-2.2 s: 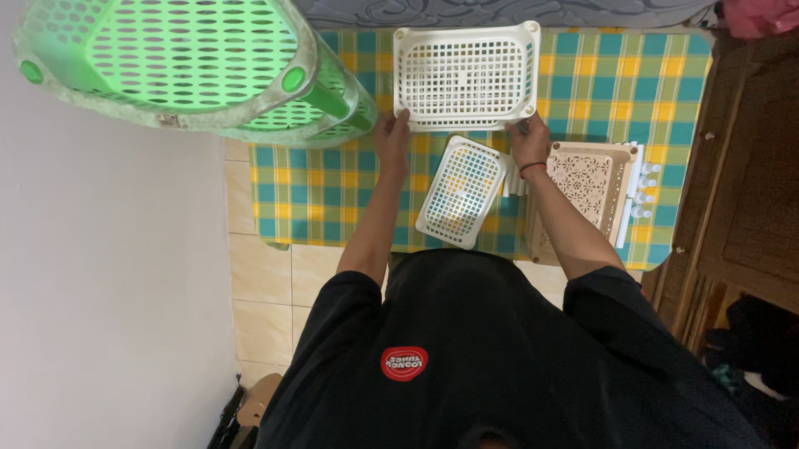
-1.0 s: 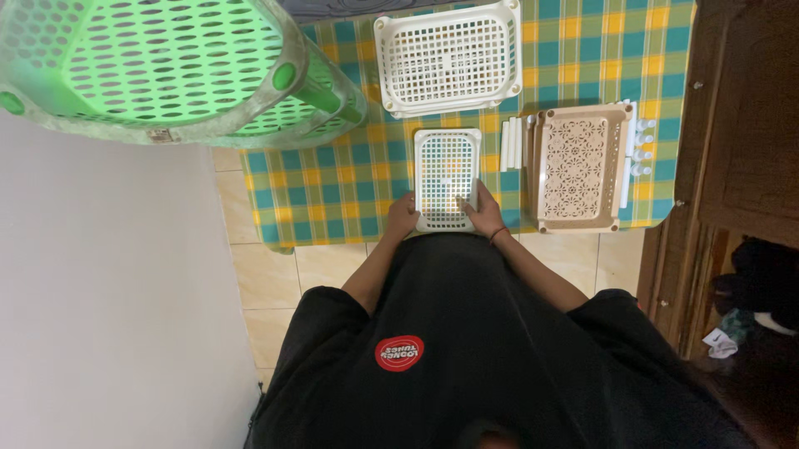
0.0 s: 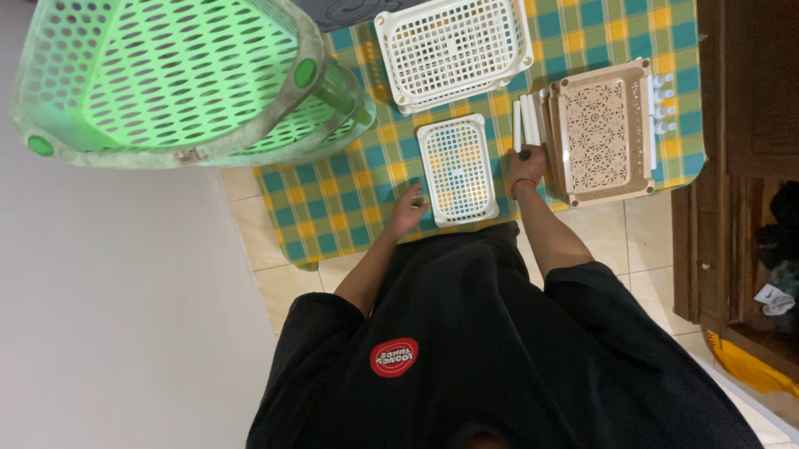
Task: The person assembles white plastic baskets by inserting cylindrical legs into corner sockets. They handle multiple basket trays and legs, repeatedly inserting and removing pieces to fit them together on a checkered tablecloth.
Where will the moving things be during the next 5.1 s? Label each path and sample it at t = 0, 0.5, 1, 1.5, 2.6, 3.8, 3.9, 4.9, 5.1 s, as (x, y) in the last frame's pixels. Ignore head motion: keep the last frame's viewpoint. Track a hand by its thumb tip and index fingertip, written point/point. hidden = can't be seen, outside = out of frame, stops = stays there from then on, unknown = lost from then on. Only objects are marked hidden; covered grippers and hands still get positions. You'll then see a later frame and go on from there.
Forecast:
white cylindrical plastic leg: (517, 126) (493, 142) (461, 150) (470, 165) (477, 161) (421, 99) (405, 90) stops
left hand: (432, 202)/(422, 176) (442, 187)/(429, 162) (442, 163)/(426, 139) (474, 175)/(467, 162) (461, 177)/(458, 160) (419, 128)/(402, 105) (410, 117)/(392, 95) (404, 104)/(392, 87) (403, 103)/(392, 87)
right hand: (511, 147)/(523, 144) (503, 165)/(507, 160) (492, 156)/(493, 138) (483, 177)/(480, 158) (503, 166)/(501, 152) (424, 109)/(419, 92) (407, 99)/(401, 84) (396, 94)/(389, 77) (398, 96)/(391, 77)

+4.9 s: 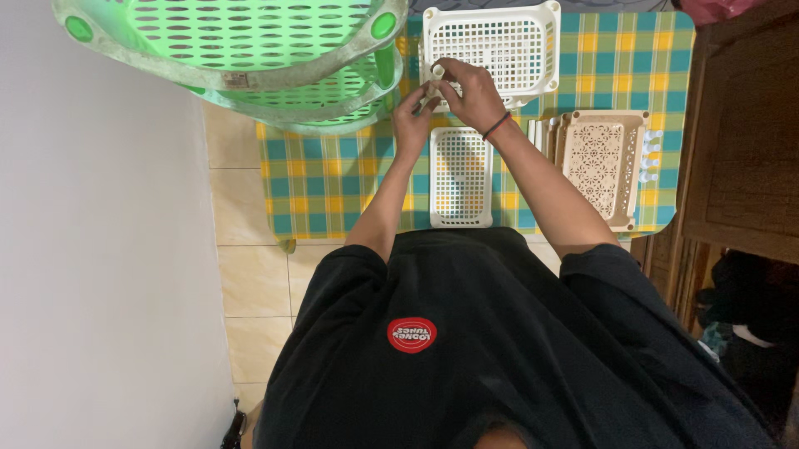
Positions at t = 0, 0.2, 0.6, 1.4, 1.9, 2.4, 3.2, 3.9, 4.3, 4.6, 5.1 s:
white cylindrical plastic leg: (532, 133) (532, 133) (532, 133) (532, 133) (532, 133) (525, 148) (488, 202) (491, 190) (521, 204) (526, 210) (519, 199)
left hand: (436, 99)/(429, 81) (436, 98)/(428, 80) (436, 97)/(430, 82) (447, 130)/(427, 103) (486, 203)/(489, 181) (482, 207)/(485, 187) (472, 196)/(474, 181) (474, 198)/(469, 182) (523, 213)/(523, 193) (529, 220)/(532, 196) (514, 211)/(509, 197)
right hand: (439, 83)/(438, 65) (441, 85)/(440, 66) (439, 84)/(437, 64) (497, 149)/(507, 131) (528, 171)/(542, 157) (525, 171)/(531, 161) (507, 216)/(511, 206) (523, 197)/(526, 179) (532, 218)/(538, 195) (532, 215)/(536, 202) (548, 204)/(553, 190)

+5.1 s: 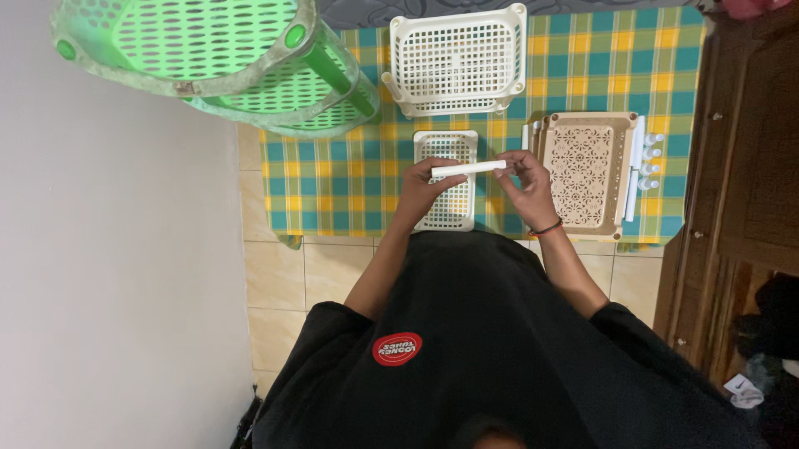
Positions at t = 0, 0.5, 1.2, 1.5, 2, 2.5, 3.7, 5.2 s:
white cylindrical plastic leg: (468, 168) (488, 124) (455, 1) outside outside (416, 7) stops
white cylindrical plastic leg: (526, 137) (526, 137) (526, 137) (526, 137) (526, 137) (526, 137) (526, 137) (536, 149)
left hand: (462, 179)/(458, 167) (488, 134)/(485, 122) (415, 87)/(415, 85) (405, 36)/(400, 14) (412, 13)/outside (413, 14)/outside (415, 10)/outside (450, 179)/(453, 162)
right hand: (493, 172)/(498, 158) (484, 139)/(492, 123) outside outside outside outside outside (526, 169)/(536, 165)

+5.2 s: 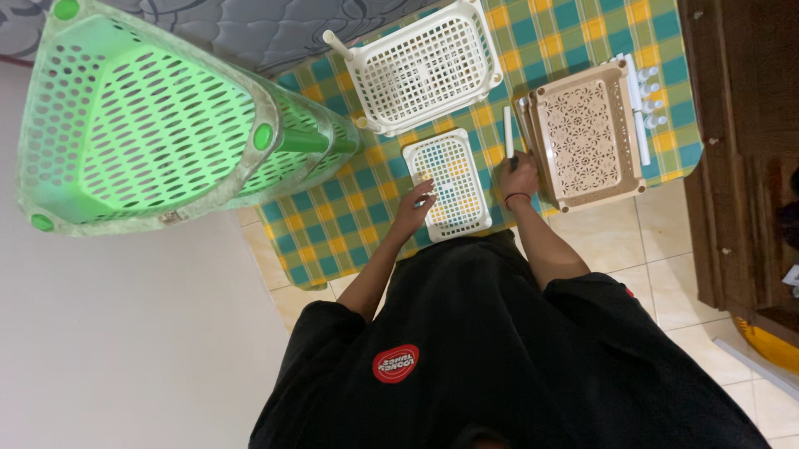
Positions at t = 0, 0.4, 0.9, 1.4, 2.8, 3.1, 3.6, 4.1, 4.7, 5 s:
white cylindrical plastic leg: (508, 131) (499, 143) (512, 175) (520, 176) (577, 165) (551, 165) (512, 80) outside outside outside
left hand: (435, 198)/(432, 179) (454, 199)/(451, 182) (488, 181)/(486, 168) (494, 187)/(485, 172) (568, 177)/(565, 159) (544, 179)/(535, 166) (510, 100)/(506, 82) outside outside outside
right hand: (505, 162)/(513, 154) (508, 166)/(512, 161) (542, 180)/(537, 165) (551, 166)/(544, 149) (596, 162)/(593, 149) (580, 163)/(574, 149) (517, 100)/(514, 82) outside outside outside

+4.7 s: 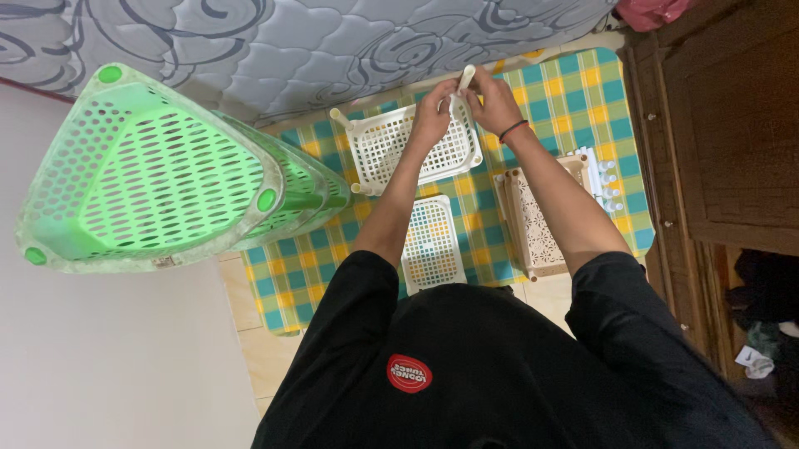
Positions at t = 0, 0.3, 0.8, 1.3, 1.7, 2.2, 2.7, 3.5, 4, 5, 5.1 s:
white cylindrical plastic leg: (502, 195) (502, 195) (502, 195) (502, 195) (502, 195) (502, 195) (502, 195) (491, 215) (481, 212) (501, 252) (496, 254)
left hand: (448, 100)/(455, 80) (448, 107)/(452, 85) (458, 113)/(452, 81) (463, 121)/(456, 85) (461, 119)/(455, 84) (485, 183)/(492, 174) (493, 201)/(503, 172) (482, 214)/(476, 192) (462, 236)/(446, 215) (510, 296)/(510, 283) (506, 301)/(505, 288)
right hand: (466, 91)/(467, 79) (465, 93)/(465, 77) (465, 91)/(467, 80) (466, 91)/(468, 83) (465, 95)/(464, 80) (498, 213)/(498, 198) (491, 238)/(497, 225) (503, 256)/(518, 230) (511, 268)/(531, 228) (511, 300)/(516, 282) (513, 297)/(515, 285)

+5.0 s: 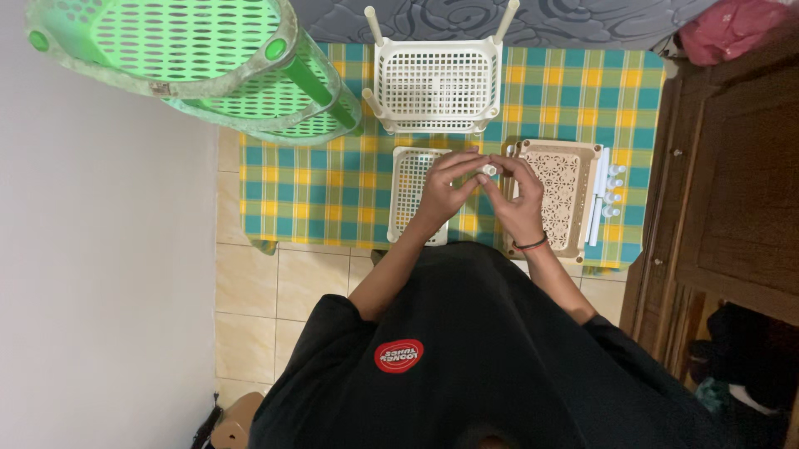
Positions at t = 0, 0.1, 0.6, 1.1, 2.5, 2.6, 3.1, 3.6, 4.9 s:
white cylindrical plastic leg: (489, 170) (483, 172) (456, 181) (489, 155) (499, 100) (501, 98) (501, 103) (499, 104) (489, 109)
left hand: (482, 175)/(487, 157) (477, 179)/(480, 162) (443, 194)/(441, 176) (485, 171)/(482, 153) (486, 119)/(487, 104) (485, 120)/(488, 105) (486, 121)/(489, 107) (485, 121)/(491, 105) (384, 215)/(377, 196)
right hand: (482, 178)/(492, 158) (484, 178)/(491, 164) (474, 188)/(478, 168) (485, 172)/(489, 163) (497, 108)/(498, 94) (497, 108)/(499, 95) (497, 110)/(501, 98) (491, 109)/(500, 98) (419, 218)/(430, 199)

